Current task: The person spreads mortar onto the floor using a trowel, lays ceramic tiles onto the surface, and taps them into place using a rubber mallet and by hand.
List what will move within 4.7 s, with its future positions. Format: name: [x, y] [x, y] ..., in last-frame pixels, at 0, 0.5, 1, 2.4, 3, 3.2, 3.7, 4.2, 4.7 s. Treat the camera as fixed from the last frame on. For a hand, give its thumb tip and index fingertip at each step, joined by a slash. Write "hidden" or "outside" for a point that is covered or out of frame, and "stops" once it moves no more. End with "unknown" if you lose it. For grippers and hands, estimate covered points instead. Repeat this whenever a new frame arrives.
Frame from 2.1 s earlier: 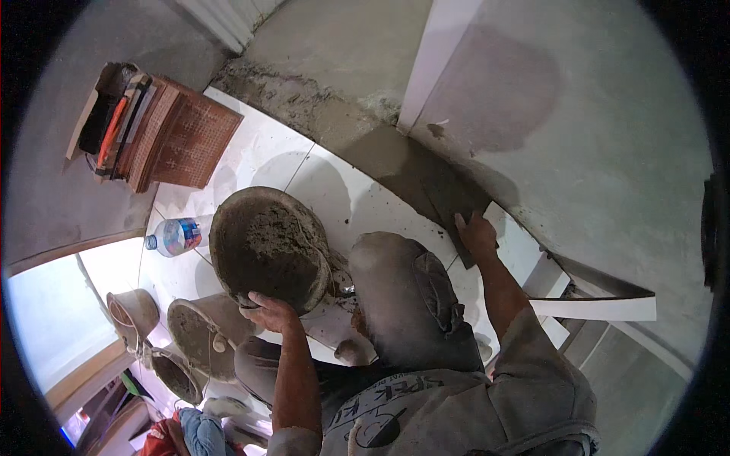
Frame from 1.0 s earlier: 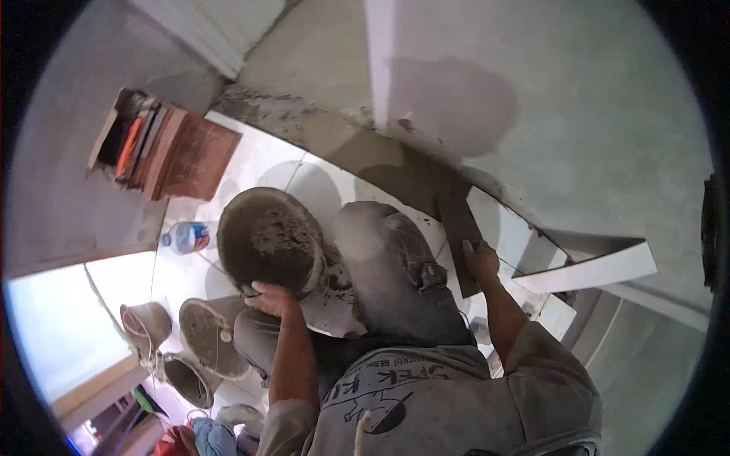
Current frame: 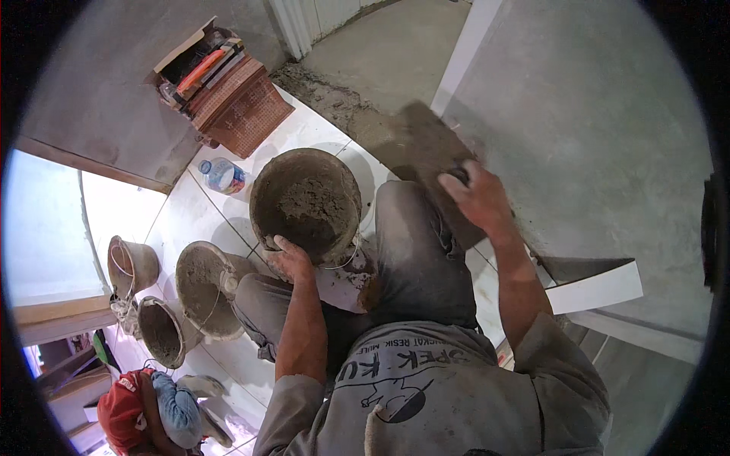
dark bucket of wet mortar: [306, 206] [307, 205] [311, 203] [306, 212] [306, 212] [306, 212] [303, 216] [305, 213] [321, 218]
rectangular steel float trowel: [445, 173] [329, 235] [330, 245] [324, 252] [324, 252] [324, 252] [288, 247] [290, 227] [295, 218]
left hand: [278, 236]/[267, 254] [266, 238]/[270, 244] [280, 239]/[270, 236] [235, 295]/[240, 285] [257, 285]/[258, 279] [241, 287]/[244, 278] [224, 314]/[227, 302] [199, 345]/[203, 332] [192, 346]/[192, 338]
right hand: [443, 180]/[461, 176] [309, 235]/[324, 226] [286, 271]/[288, 258] [328, 309]/[319, 288] [338, 304]/[322, 282] [327, 300]/[311, 277] [282, 260]/[282, 233] [281, 229]/[297, 213] [260, 190]/[296, 177]

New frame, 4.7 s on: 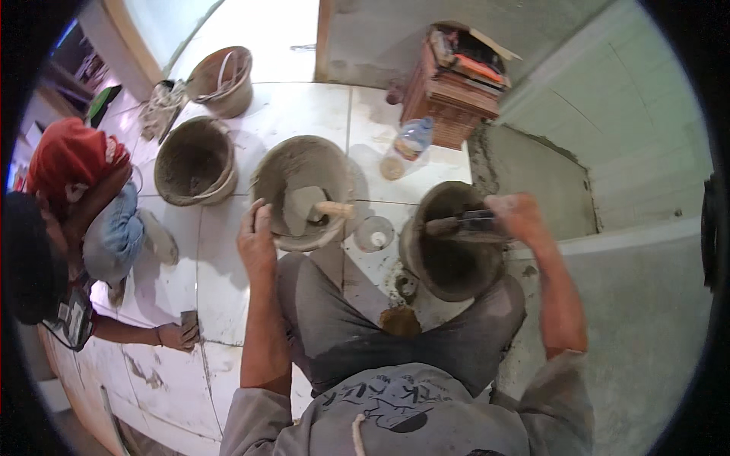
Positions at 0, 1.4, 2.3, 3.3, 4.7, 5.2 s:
dark bucket of wet mortar: [453, 241] [339, 105] stops
rectangular steel float trowel: [470, 230] [346, 85] [353, 91] stops
pale bucket of cement powder: [301, 193] [301, 193] [301, 193] [323, 214] [327, 218] [329, 217]
pointed trowel with wooden handle: [311, 205] [311, 205] [311, 205] [328, 193] [345, 237] [346, 252]
left hand: [262, 210]/[261, 203] [214, 280]/[208, 280] [256, 198]/[235, 198] [290, 229]/[279, 236] [299, 202]/[286, 191] [312, 200]/[302, 189]
right hand: [490, 198]/[503, 215] [329, 52]/[340, 50] [347, 132]/[353, 122] [355, 202]/[353, 196] [382, 247]/[376, 243] [375, 269]/[369, 261]

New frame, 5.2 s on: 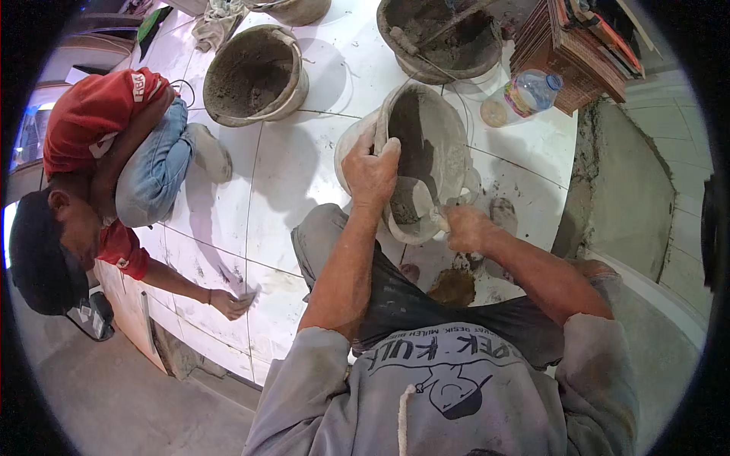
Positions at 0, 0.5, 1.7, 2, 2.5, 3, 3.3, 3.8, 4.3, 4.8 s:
pale bucket of cement powder: [413, 162] [407, 161] [385, 155] [390, 150] [342, 161] [351, 165] [380, 170] [407, 180] [406, 177] [417, 181]
pointed trowel with wooden handle: [423, 203] [409, 192] [398, 176] [465, 173] [617, 219] [582, 242] [583, 234] [582, 238] [574, 261] [580, 248]
left hand: [395, 141]/[383, 123] [376, 145]/[362, 128] [337, 134]/[331, 130] [337, 130]/[333, 122] [291, 154]/[283, 148] [309, 167]/[279, 164] [352, 144]/[323, 132] [395, 156]/[380, 145] [408, 156]/[400, 149] [421, 162]/[414, 160]
right hand: [451, 233]/[447, 219] [438, 227]/[436, 220] [437, 232]/[435, 222] [497, 250]/[496, 241] [604, 268]/[603, 272] [565, 264]/[564, 264] [567, 258]/[567, 259] [566, 261]/[565, 263] [556, 287]/[557, 288] [561, 270]/[560, 272]

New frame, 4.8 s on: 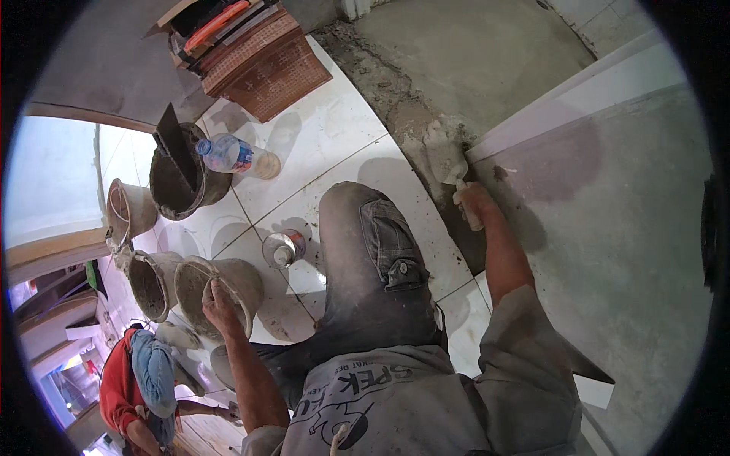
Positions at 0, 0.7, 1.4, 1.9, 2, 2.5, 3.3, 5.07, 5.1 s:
pointed trowel with wooden handle: [449, 163] [466, 187] [481, 206] [507, 226] [501, 205] [312, 136] [241, 287] [465, 217] [472, 221]
left hand: [214, 284]/[220, 280] [221, 278]/[223, 272] [227, 270]/[230, 265] [225, 273]/[226, 268] [219, 279]/[218, 273] [205, 329]/[202, 337] [221, 319]/[217, 322] [194, 297]/[190, 297] [193, 294]/[188, 293]
right hand: [457, 200]/[460, 201] [479, 232]/[483, 226] [496, 251]/[506, 236] [514, 273]/[522, 258] [510, 263]/[520, 245] [376, 204]/[380, 171] [255, 284]/[255, 279] [468, 274]/[474, 270] [472, 279]/[477, 276]

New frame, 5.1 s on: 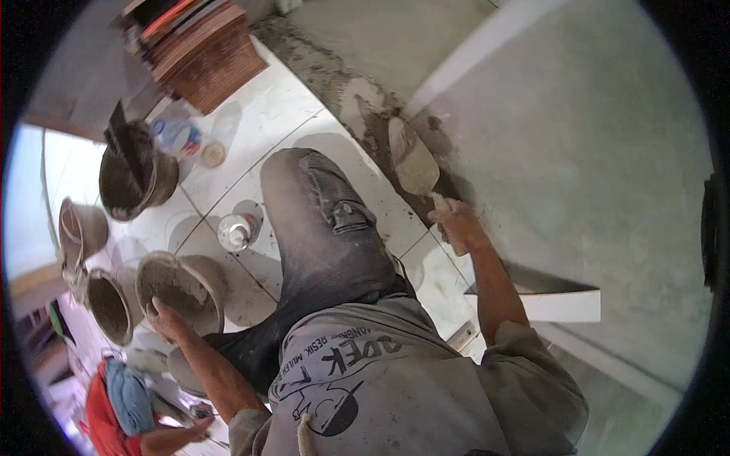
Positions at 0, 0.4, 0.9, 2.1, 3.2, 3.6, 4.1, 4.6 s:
pointed trowel with wooden handle: [416, 164] [431, 223] [432, 213] [425, 186] [468, 206] [457, 228] [435, 223] [413, 201]
left hand: [153, 298]/[148, 301] [148, 275]/[146, 274] [151, 286]/[151, 283] [156, 288]/[154, 288] [162, 282]/[159, 282] [163, 283]/[162, 284] [161, 283]/[160, 283] [158, 289]/[158, 287]
right hand: [428, 217]/[432, 215] [425, 257]/[426, 259] [426, 244]/[427, 247] [440, 220]/[445, 217] [475, 247]/[482, 240] [447, 256]/[451, 258] [419, 242]/[417, 244] [402, 229]/[402, 232]

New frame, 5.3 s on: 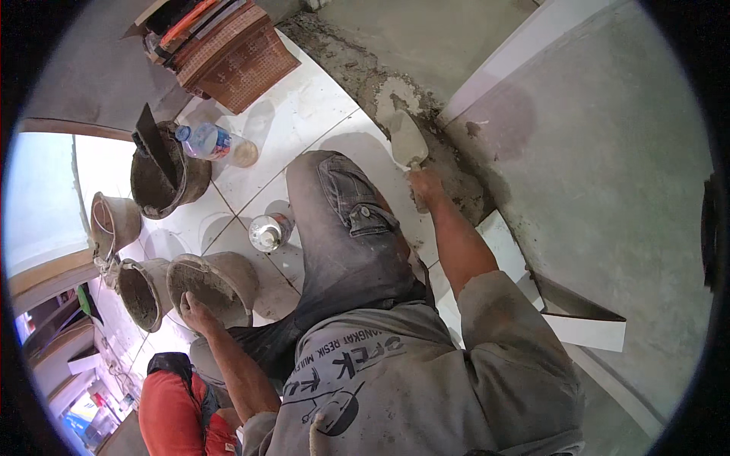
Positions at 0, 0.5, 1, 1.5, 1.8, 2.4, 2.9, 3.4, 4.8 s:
pointed trowel with wooden handle: [408, 145] [399, 114] [389, 115] [426, 92] [412, 100] [415, 108] [401, 108] [402, 106] [399, 141]
left hand: [188, 294]/[187, 290] [187, 302]/[187, 298] [184, 299]/[182, 295] [185, 307]/[183, 303] [188, 307]/[184, 304] [195, 298]/[191, 297] [200, 292]/[195, 289] [205, 284]/[201, 280] [210, 272]/[208, 265]
right hand: [409, 175]/[411, 182] [406, 147]/[413, 139] [399, 146]/[407, 140] [419, 127]/[434, 119] [416, 139]/[430, 128] [421, 152]/[432, 138] [413, 150]/[423, 133] [415, 146]/[426, 132] [399, 165]/[397, 174]

